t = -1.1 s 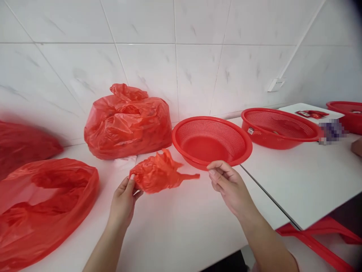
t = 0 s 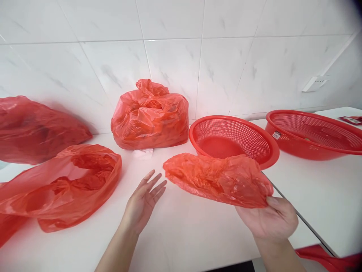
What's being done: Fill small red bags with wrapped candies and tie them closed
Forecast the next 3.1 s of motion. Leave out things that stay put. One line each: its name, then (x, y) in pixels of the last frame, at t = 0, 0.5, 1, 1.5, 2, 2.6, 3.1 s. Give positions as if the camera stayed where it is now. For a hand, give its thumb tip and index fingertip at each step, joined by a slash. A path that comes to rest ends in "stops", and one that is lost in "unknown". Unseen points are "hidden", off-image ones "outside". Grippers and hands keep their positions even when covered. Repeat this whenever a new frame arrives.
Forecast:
empty red plastic bag: (219, 179) (201, 205) (232, 218) (236, 235) (247, 240) (203, 202) (165, 199)
left hand: (152, 180)/(154, 171) (182, 199)/(181, 203) (199, 214)/(196, 215) (187, 211)/(179, 210) unknown
right hand: (263, 194)/(254, 184) (209, 241)/(202, 237) unknown

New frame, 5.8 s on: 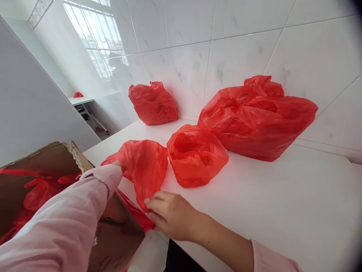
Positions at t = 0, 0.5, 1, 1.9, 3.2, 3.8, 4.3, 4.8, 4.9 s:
empty red plastic bag: (144, 166) (138, 147) (141, 146) stops
small red plastic candy bag: hidden hidden (219, 98) (286, 221) (306, 202) (303, 212) (311, 230) (308, 250) (305, 267)
right hand: (146, 218)/(141, 215) (201, 157)/(196, 152) (222, 125)/(225, 124) (342, 232)/outside outside outside/(324, 211) outside unknown

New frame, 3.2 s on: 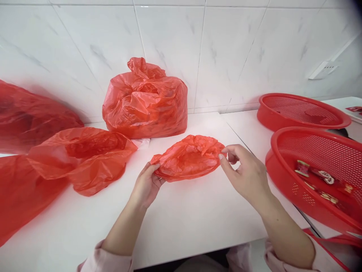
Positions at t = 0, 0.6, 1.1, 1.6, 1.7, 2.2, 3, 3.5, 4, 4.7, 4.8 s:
small red plastic candy bag: (189, 159) (191, 166) (195, 176) (199, 189) (200, 201) (198, 228) (209, 206) (210, 206) (212, 196) (210, 199) (210, 199)
red plastic colander basket with label: (320, 178) (320, 178) (320, 178) (339, 179) (330, 175) (247, 148) (229, 130) stops
red and gold striped candy packet: (322, 196) (322, 196) (322, 196) (322, 196) (322, 196) (322, 196) (219, 114) (202, 190) stops
small red candy packet: hidden hidden hidden hidden hidden (240, 144) (240, 144) (240, 144) (236, 139) (198, 187) (198, 187)
small red wrapped candy: (347, 188) (347, 188) (347, 188) (347, 188) (347, 188) (347, 188) (347, 188) (347, 188) (270, 150) (236, 133) (235, 132)
left hand: (161, 164)/(162, 159) (158, 180)/(163, 176) (156, 179)/(162, 165) (162, 182)/(164, 180) (164, 186)/(168, 181) (162, 194)/(168, 189) (174, 189)/(173, 176) (178, 192)/(175, 172) (181, 185)/(178, 169) (177, 185)/(173, 167) (177, 185)/(174, 167)
right hand: (223, 158)/(222, 157) (220, 164)/(204, 157) (230, 179)/(212, 157) (292, 186)/(285, 177) (281, 185)/(274, 174) (238, 151)/(234, 138) (216, 121)/(216, 111) (211, 169)/(207, 163) (234, 146)/(236, 145) (230, 131)/(231, 129) (231, 137)/(231, 134)

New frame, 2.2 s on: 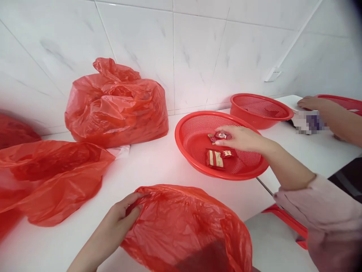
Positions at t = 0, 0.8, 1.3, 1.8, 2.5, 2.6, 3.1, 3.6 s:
small red plastic candy bag: (187, 230) (196, 206) (197, 205) (197, 195) (196, 198) (196, 198) (194, 202) (195, 196)
red plastic colander basket with label: (222, 145) (207, 131) stops
red and gold striped candy packet: (214, 159) (195, 116) (187, 191) stops
small red candy packet: (227, 153) (227, 153) (227, 153) (214, 136) (184, 188) stops
small red wrapped candy: (296, 169) (296, 169) (296, 169) (242, 144) (214, 131) (213, 131) (199, 151) (169, 192)
left hand: (147, 204)/(154, 197) (159, 196)/(158, 183) (163, 198)/(160, 177) (166, 190)/(163, 174) (162, 191)/(157, 173) stops
right hand: (216, 148)/(212, 136) (194, 122)/(193, 113) (193, 169)/(190, 163) (213, 143)/(215, 142) (209, 130)/(209, 128) (210, 135)/(210, 133) (183, 175)/(181, 169) unknown

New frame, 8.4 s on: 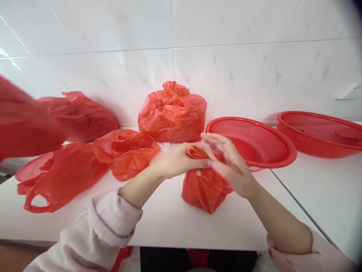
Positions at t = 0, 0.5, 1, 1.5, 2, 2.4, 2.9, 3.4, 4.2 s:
empty red plastic bag: (63, 175) (63, 175) (63, 175) (63, 175) (19, 186) outside (48, 194) stops
small red plastic candy bag: (206, 184) (206, 191) (203, 195) (194, 207) (195, 198) (196, 199) (194, 201) (195, 197) (189, 199)
left hand: (214, 164)/(215, 166) (197, 169)/(204, 170) (181, 178)/(192, 183) (159, 178)/(169, 174) unknown
right hand: (211, 159)/(204, 140) (206, 165)/(198, 165) (203, 172)/(199, 174) (191, 177)/(190, 177) (202, 167)/(201, 166) (203, 167)/(202, 163) (197, 171)/(196, 166) (209, 168)/(213, 176) (192, 153)/(188, 139)

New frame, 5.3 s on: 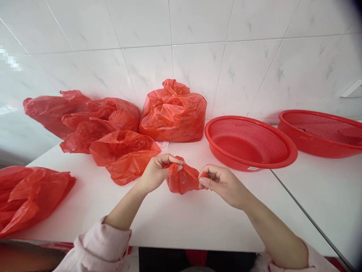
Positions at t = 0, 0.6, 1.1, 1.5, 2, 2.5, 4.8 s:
small red plastic candy bag: (184, 178) (188, 187) (188, 184) (188, 180) (196, 184) (196, 187) hidden
left hand: (184, 167)/(181, 166) (187, 173)/(182, 168) (189, 165)/(185, 163) (183, 161)/(179, 159) (192, 168)/(192, 166) (185, 167)/(181, 162) unknown
right hand: (199, 176)/(201, 182) (186, 173)/(184, 164) (181, 181)/(180, 157) (187, 184)/(184, 184) (192, 163)/(189, 164) (191, 169)/(194, 168) (191, 179)/(189, 182)

